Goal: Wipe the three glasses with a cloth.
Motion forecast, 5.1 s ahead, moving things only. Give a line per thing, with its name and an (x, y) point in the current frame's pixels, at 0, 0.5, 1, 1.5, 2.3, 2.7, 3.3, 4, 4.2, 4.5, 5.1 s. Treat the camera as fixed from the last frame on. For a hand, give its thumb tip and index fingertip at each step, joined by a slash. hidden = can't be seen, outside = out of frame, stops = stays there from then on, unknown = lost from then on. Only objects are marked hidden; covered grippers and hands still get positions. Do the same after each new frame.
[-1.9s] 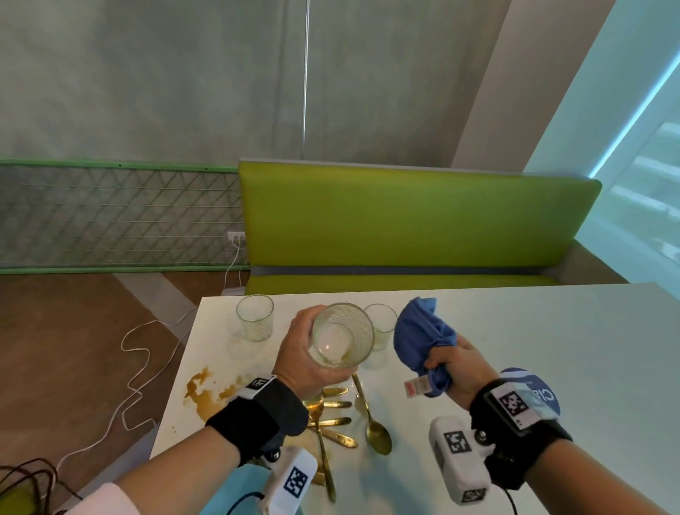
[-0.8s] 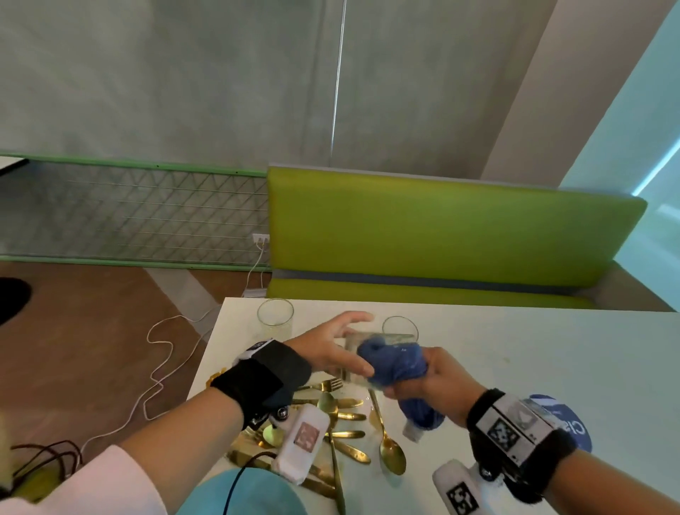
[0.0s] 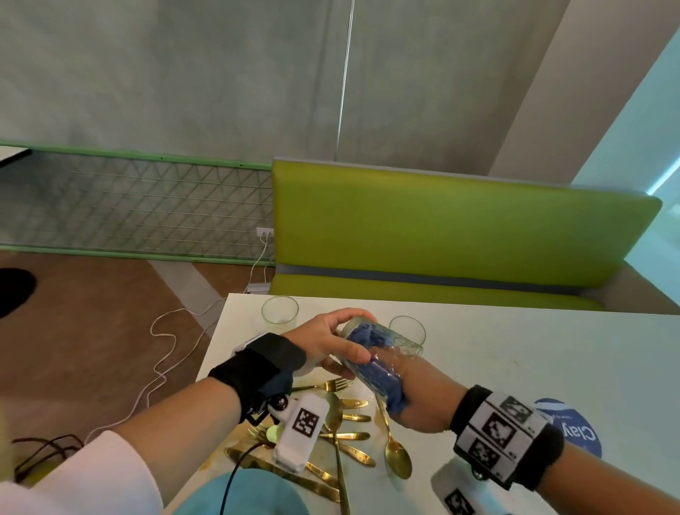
blue cloth: (378, 366) (400, 354) (367, 363) (390, 328) (425, 320) (442, 319) (453, 317) (442, 335) (444, 362) (436, 383) (419, 411)
clear drinking glass: (377, 353) (384, 338) (369, 362) (342, 331) (326, 329) (323, 318) stops
clear drinking glass: (407, 333) (407, 333) (407, 333) (407, 333) (407, 333) (407, 333) (407, 333) (427, 354) (428, 354) (439, 370) (390, 418)
left hand: (367, 369)/(381, 322) (371, 382)/(401, 317) (363, 391)/(390, 334) (360, 359)/(346, 307) (344, 346)/(312, 324) (343, 327)/(311, 339) (414, 359)/(374, 320) (438, 373)/(432, 337) (444, 388)/(448, 340) (430, 398)/(451, 340) (371, 451)/(404, 407)
right hand: (371, 388)/(346, 355) (384, 346)/(372, 327) (367, 374)/(354, 365) (403, 345)/(390, 329) (428, 328)/(427, 318) (443, 327)/(443, 317) (453, 324)/(455, 316) (446, 380)/(436, 334) (444, 408)/(421, 371) (434, 395)/(418, 385) outside/(422, 474)

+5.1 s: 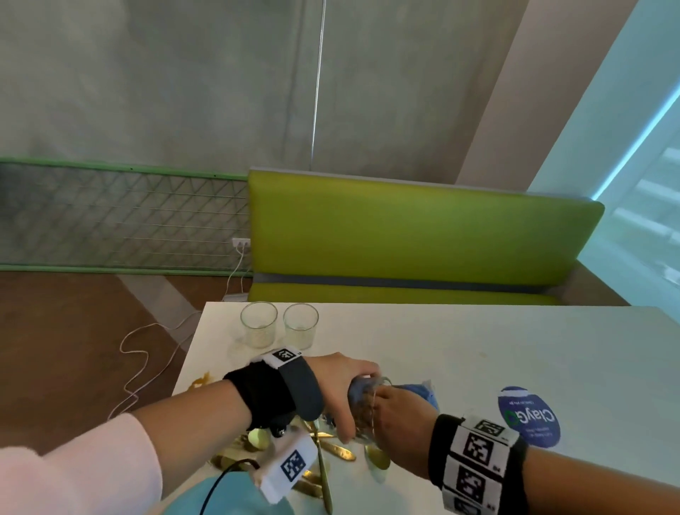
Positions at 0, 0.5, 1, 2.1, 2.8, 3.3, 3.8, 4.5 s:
blue cloth: (393, 399) (378, 381) (377, 392) (417, 328) (394, 354) (411, 350) (412, 355) (427, 396)
clear drinking glass: (367, 407) (372, 368) (364, 403) (350, 339) (344, 335) (338, 335) (338, 325) (338, 330)
left hand: (350, 438)/(379, 396) (377, 389)/(379, 336) (343, 433)/(378, 386) (367, 368)/(345, 320) (361, 348)/(332, 325) (357, 346)/(318, 332) (356, 336)/(313, 341) (356, 417)/(366, 403)
right hand: (409, 509)/(397, 456) (369, 396)/(351, 373) (397, 490)/(385, 448) (421, 337)/(414, 323) (396, 353)/(396, 350) (417, 353)/(419, 352) (416, 358)/(419, 355) (428, 395)/(426, 388)

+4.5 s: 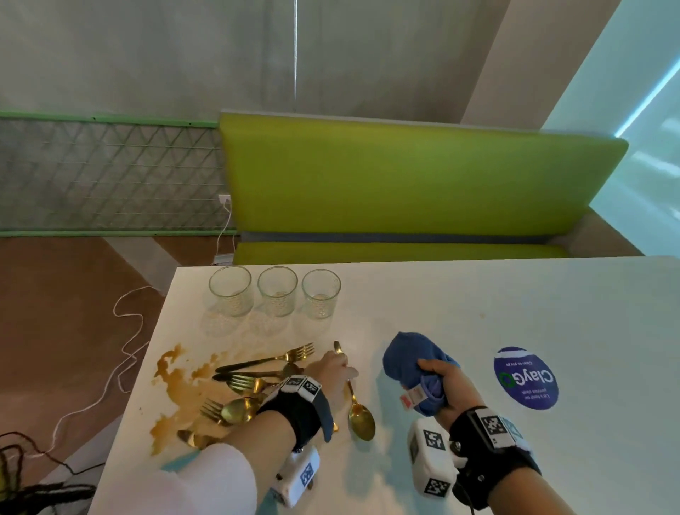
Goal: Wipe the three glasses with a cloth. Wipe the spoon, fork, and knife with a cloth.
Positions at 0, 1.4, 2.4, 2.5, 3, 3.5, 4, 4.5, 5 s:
blue cloth: (415, 366) (370, 433) (432, 482) (436, 488) (458, 481) (447, 467) (420, 437) (401, 441) (416, 415)
gold spoon: (353, 395) outside outside outside outside outside stops
gold spoon: (290, 445) (290, 445) (290, 445) (290, 445) (290, 445) (299, 434) (364, 436) (368, 514) (337, 438)
left hand: (339, 387)/(351, 371) (342, 477)/(352, 477) outside outside outside/(356, 509) (310, 461)/(283, 430) (367, 424)/(362, 423) (372, 457)/(374, 458) (344, 425)/(339, 418)
right hand: (416, 365)/(414, 358) (372, 430)/(367, 427) (436, 469)/(446, 464) (438, 474)/(448, 470) (456, 467)/(466, 467) (465, 450)/(458, 447) (447, 417)/(428, 408) (394, 406)/(407, 424) (430, 406)/(417, 384)

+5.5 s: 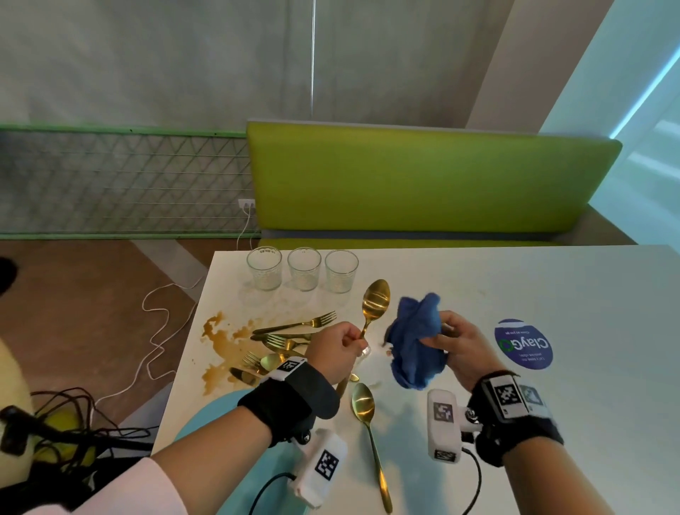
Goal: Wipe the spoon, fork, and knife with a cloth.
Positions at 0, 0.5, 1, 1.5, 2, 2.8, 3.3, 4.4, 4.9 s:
blue cloth: (415, 340) (428, 342) (440, 336) (431, 332) (406, 317) (408, 331) (416, 362) (476, 400) (468, 408)
gold spoon: (361, 336) (363, 333) (378, 332) (381, 345) (389, 359) (419, 324) (428, 334) (372, 440) (369, 446)
left hand: (363, 336)/(362, 335) (367, 331)/(365, 333) (381, 329)/(380, 331) (385, 341)/(382, 343) (399, 355)/(396, 359) (399, 346)/(404, 356) (393, 322)/(396, 321) (392, 422)/(381, 424) (390, 436)/(387, 450)
right hand: (414, 339)/(422, 324) (432, 336)/(433, 327) (441, 315)/(462, 288) (441, 303)/(450, 308) (412, 323)/(412, 314) (415, 320)/(411, 326) (416, 345)/(417, 353) (467, 387)/(474, 391) (457, 393)/(465, 399)

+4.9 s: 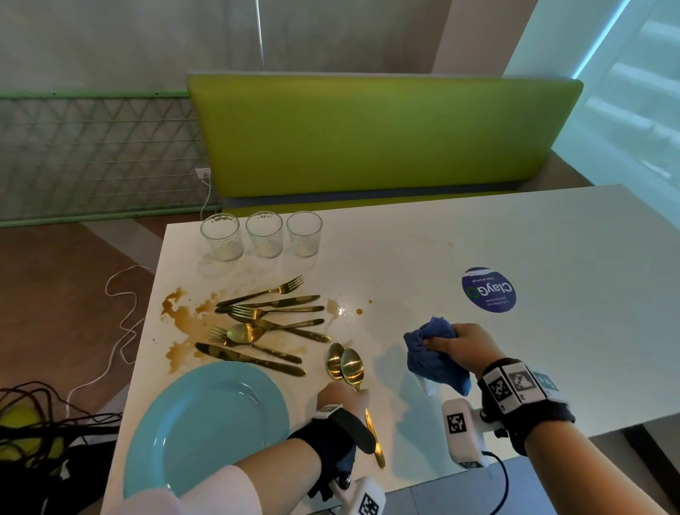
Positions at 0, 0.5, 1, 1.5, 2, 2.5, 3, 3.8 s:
blue cloth: (435, 355) (400, 316) (394, 298) (343, 279) (367, 273) (351, 295) (360, 260) (365, 344)
gold spoon: (273, 328) (273, 327) (290, 313) (348, 319) (343, 317) (348, 293) (357, 262) (349, 304)
left hand: (363, 389)/(360, 402) (284, 333)/(292, 321) (287, 301)/(284, 307) (349, 309)/(348, 311) (354, 306)/(351, 310) (339, 291)/(339, 290) (340, 305)/(344, 305) (356, 291)/(354, 296)
right hand: (424, 342)/(431, 347) (405, 301)/(401, 302) (408, 280)/(394, 280) (345, 280)/(344, 269) (361, 260)/(366, 264) (346, 278)/(343, 284) (361, 242)/(360, 256) (348, 336)/(352, 336)

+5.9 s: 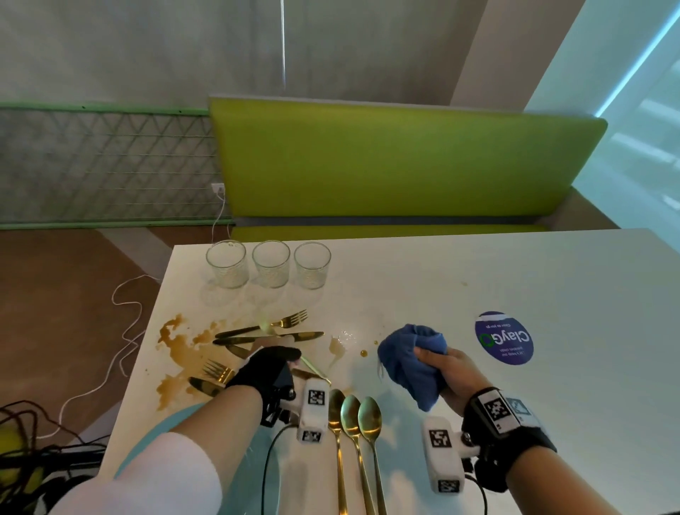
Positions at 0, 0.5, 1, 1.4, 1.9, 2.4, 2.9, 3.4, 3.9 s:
blue cloth: (412, 361) (349, 330) (384, 301) (347, 341) (383, 394) (432, 393) (421, 387) (399, 368) (401, 358)
gold fork: (294, 355) (342, 350) (323, 339) (333, 323) (303, 310) (374, 457) (373, 476) stops
gold fork: (244, 383) (244, 383) (244, 383) (244, 383) (244, 383) (244, 383) (244, 383) (250, 385) (265, 366)
left hand: (292, 346)/(287, 344) (338, 342)/(339, 341) (331, 329)/(330, 333) (339, 318)/(343, 316) (310, 295)/(311, 298) (383, 443)/(375, 442) (361, 429)/(343, 423) (279, 401)/(269, 400) (267, 358)/(260, 359)
right hand: (412, 351)/(407, 348) (347, 323)/(347, 324) (377, 289)/(383, 294) (334, 335)/(337, 331) (375, 387)/(385, 395) (415, 382)/(430, 393) (407, 374)/(424, 388) (387, 357)/(403, 367) (390, 342)/(401, 354)

